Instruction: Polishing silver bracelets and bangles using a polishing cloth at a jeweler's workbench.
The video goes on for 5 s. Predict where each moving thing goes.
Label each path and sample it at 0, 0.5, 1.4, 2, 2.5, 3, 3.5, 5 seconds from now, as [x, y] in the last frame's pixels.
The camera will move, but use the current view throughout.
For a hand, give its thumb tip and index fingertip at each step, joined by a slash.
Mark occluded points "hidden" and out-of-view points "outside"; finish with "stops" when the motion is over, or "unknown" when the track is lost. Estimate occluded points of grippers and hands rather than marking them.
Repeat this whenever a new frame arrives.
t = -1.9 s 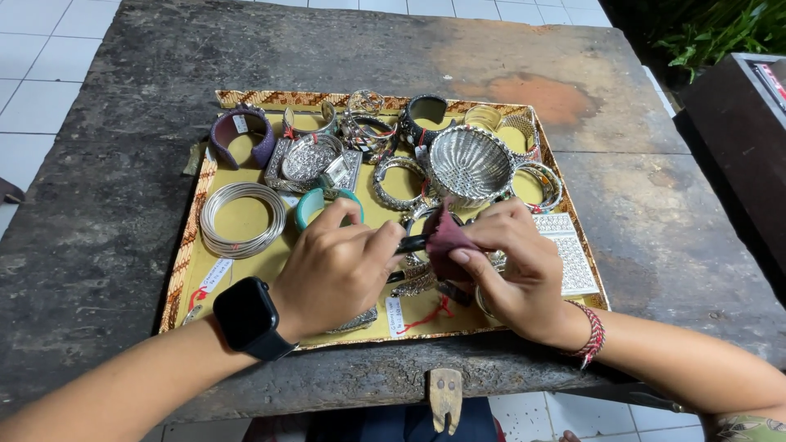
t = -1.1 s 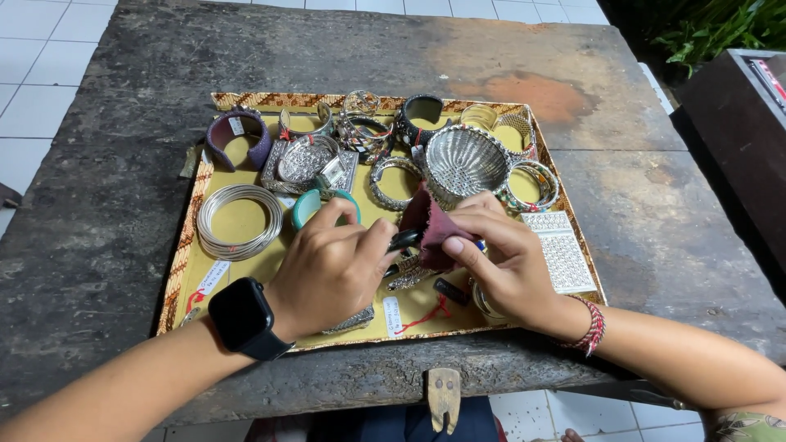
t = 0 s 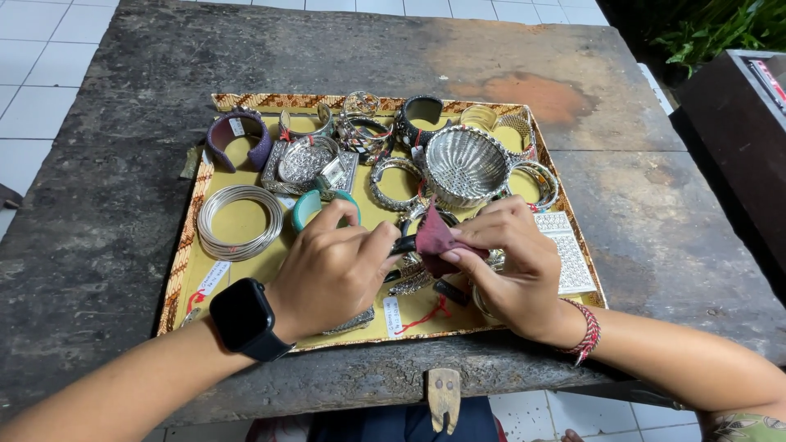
right hand: [444, 249]/[453, 239] [442, 243]/[432, 228] [442, 246]/[428, 244] [441, 245]/[438, 223] [442, 246]/[453, 231] [443, 246]/[444, 241] [443, 241]/[436, 233] [439, 250]/[422, 240]

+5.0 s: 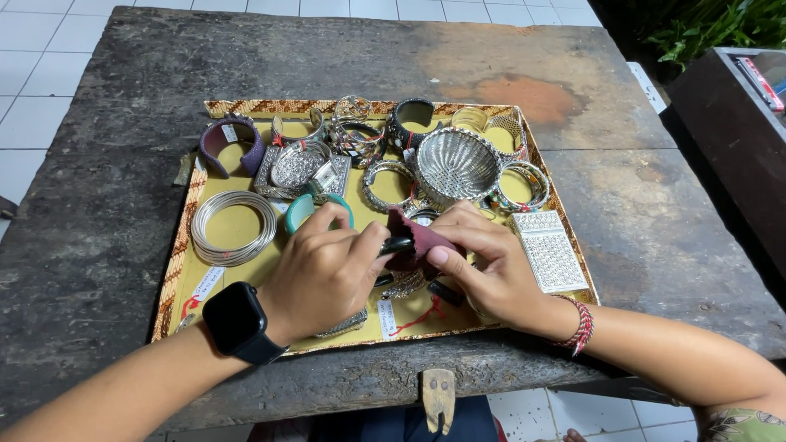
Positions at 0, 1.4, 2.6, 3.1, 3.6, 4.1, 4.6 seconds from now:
maroon polishing cloth: [414, 238] [423, 240] [453, 206] [442, 239] [442, 235] [445, 227] [452, 214]
dark glossy bangle with silver ornaments: [393, 255] [395, 256] [418, 223] [412, 249] [411, 250] [412, 242] [410, 240]
left hand: [390, 258]/[382, 241] [390, 248]/[381, 246] [420, 209]/[408, 203] [411, 240]/[402, 228] [408, 243]/[402, 229] [408, 237]/[406, 223] [406, 235]/[398, 222]
right hand: [430, 250]/[414, 242] [445, 240]/[433, 247] [472, 210]/[450, 216] [462, 234]/[444, 240] [458, 236]/[447, 252] [464, 229]/[450, 252] [481, 216]/[462, 254]

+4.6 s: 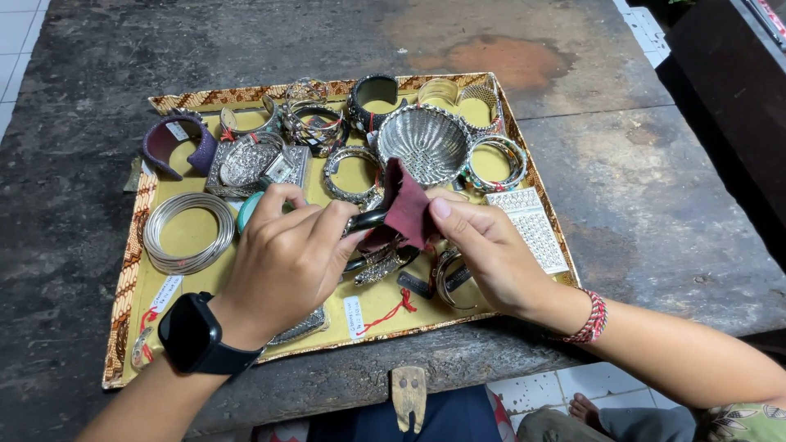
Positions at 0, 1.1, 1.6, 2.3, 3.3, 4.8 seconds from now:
maroon polishing cloth: [407, 207] [402, 215] [416, 225] [405, 241] [418, 257] [418, 238]
dark glossy bangle with silver ornaments: [367, 237] [370, 243] [375, 233] [380, 251] [382, 273] [386, 256]
left hand: [363, 231]/[352, 219] [372, 237]/[359, 224] [370, 232]/[356, 216] [381, 251]/[379, 235] [390, 257]/[379, 259] [387, 246]/[394, 213]
right hand: [436, 208]/[421, 249] [414, 239]/[401, 218] [435, 213]/[431, 224] [415, 245]/[406, 242] [406, 246]/[425, 257] [426, 233]/[439, 239]

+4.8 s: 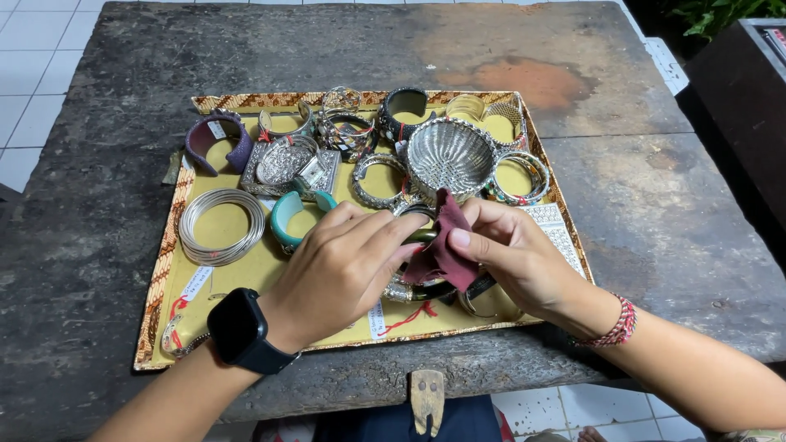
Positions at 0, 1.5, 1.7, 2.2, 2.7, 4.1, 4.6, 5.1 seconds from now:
maroon polishing cloth: [445, 244] [431, 243] [433, 241] [439, 214] [443, 221] [439, 278] [442, 282] [435, 278]
dark glossy bangle with silver ornaments: [415, 259] [407, 252] [405, 256] [408, 248] [412, 254] [407, 274] [400, 287] [401, 282]
left hand: [416, 250]/[425, 218] [407, 242]/[414, 222] [409, 245]/[414, 226] [401, 242]/[405, 224] [403, 245]/[408, 226] [412, 253]/[414, 239] [408, 253]/[414, 243] [406, 250]/[414, 241]
right hand: [454, 239]/[464, 247] [438, 256]/[440, 255] [431, 256]/[432, 247] [446, 236]/[441, 221] [443, 244]/[445, 230] [442, 253]/[439, 276] [449, 254]/[415, 271] [447, 252]/[474, 286]

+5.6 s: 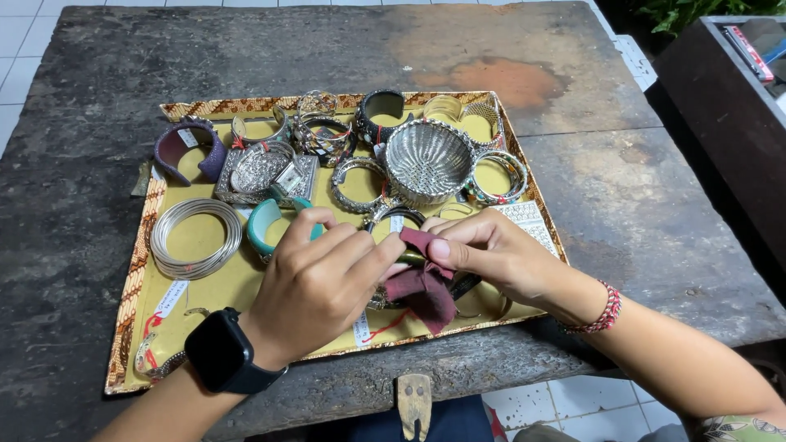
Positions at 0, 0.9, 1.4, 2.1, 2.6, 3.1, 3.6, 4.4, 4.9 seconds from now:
maroon polishing cloth: [422, 277] [425, 276] [425, 277] [421, 285] [427, 284] [424, 259] [419, 247] [485, 410] [411, 381]
left hand: [387, 251]/[397, 246] [394, 250]/[400, 234] [395, 255]/[398, 243] [382, 255]/[399, 250] [388, 257]/[404, 246] [393, 258]/[397, 242] [393, 258]/[392, 234] [408, 270]/[396, 247] [410, 276]/[398, 252]
right hand: [431, 251]/[465, 282] [430, 255]/[438, 284] [432, 266]/[419, 279] [425, 264]/[456, 288] [430, 261]/[457, 268] [422, 255]/[418, 272] [438, 256]/[422, 232] [503, 421]/[505, 413] [445, 366]/[421, 362]

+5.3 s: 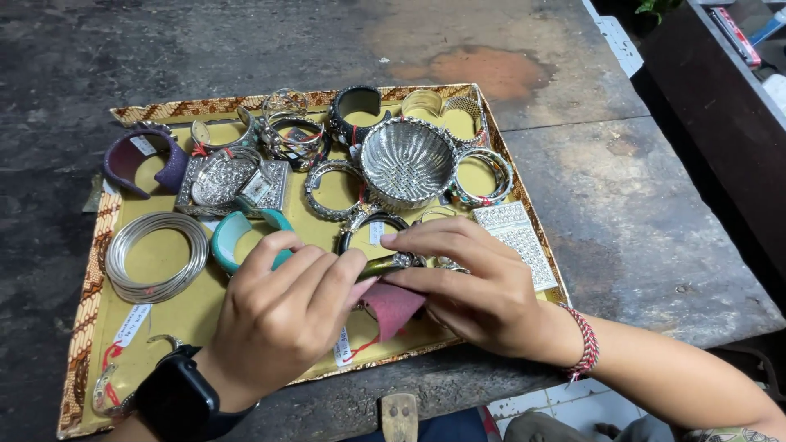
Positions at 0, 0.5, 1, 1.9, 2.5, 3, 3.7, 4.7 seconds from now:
maroon polishing cloth: [392, 304] [413, 296] [416, 290] [417, 261] [417, 253] [413, 257] [411, 246] [412, 257]
dark glossy bangle with silver ornaments: [379, 266] [381, 275] [382, 273] [370, 280] [370, 279] [374, 296] [374, 290] [370, 298]
left hand: [375, 278]/[359, 256] [378, 277]/[370, 260] [372, 269]/[367, 256] [373, 261]/[366, 246] [371, 261]/[366, 246] [371, 265]/[366, 276] [372, 259]/[367, 254] [366, 258]/[358, 270]
right hand: [424, 283]/[393, 275] [409, 286]/[404, 266] [408, 274]/[426, 269] [416, 257]/[413, 240] [416, 252]/[404, 245] [415, 254]/[408, 263] [416, 247]/[392, 242] [415, 244]/[399, 253]

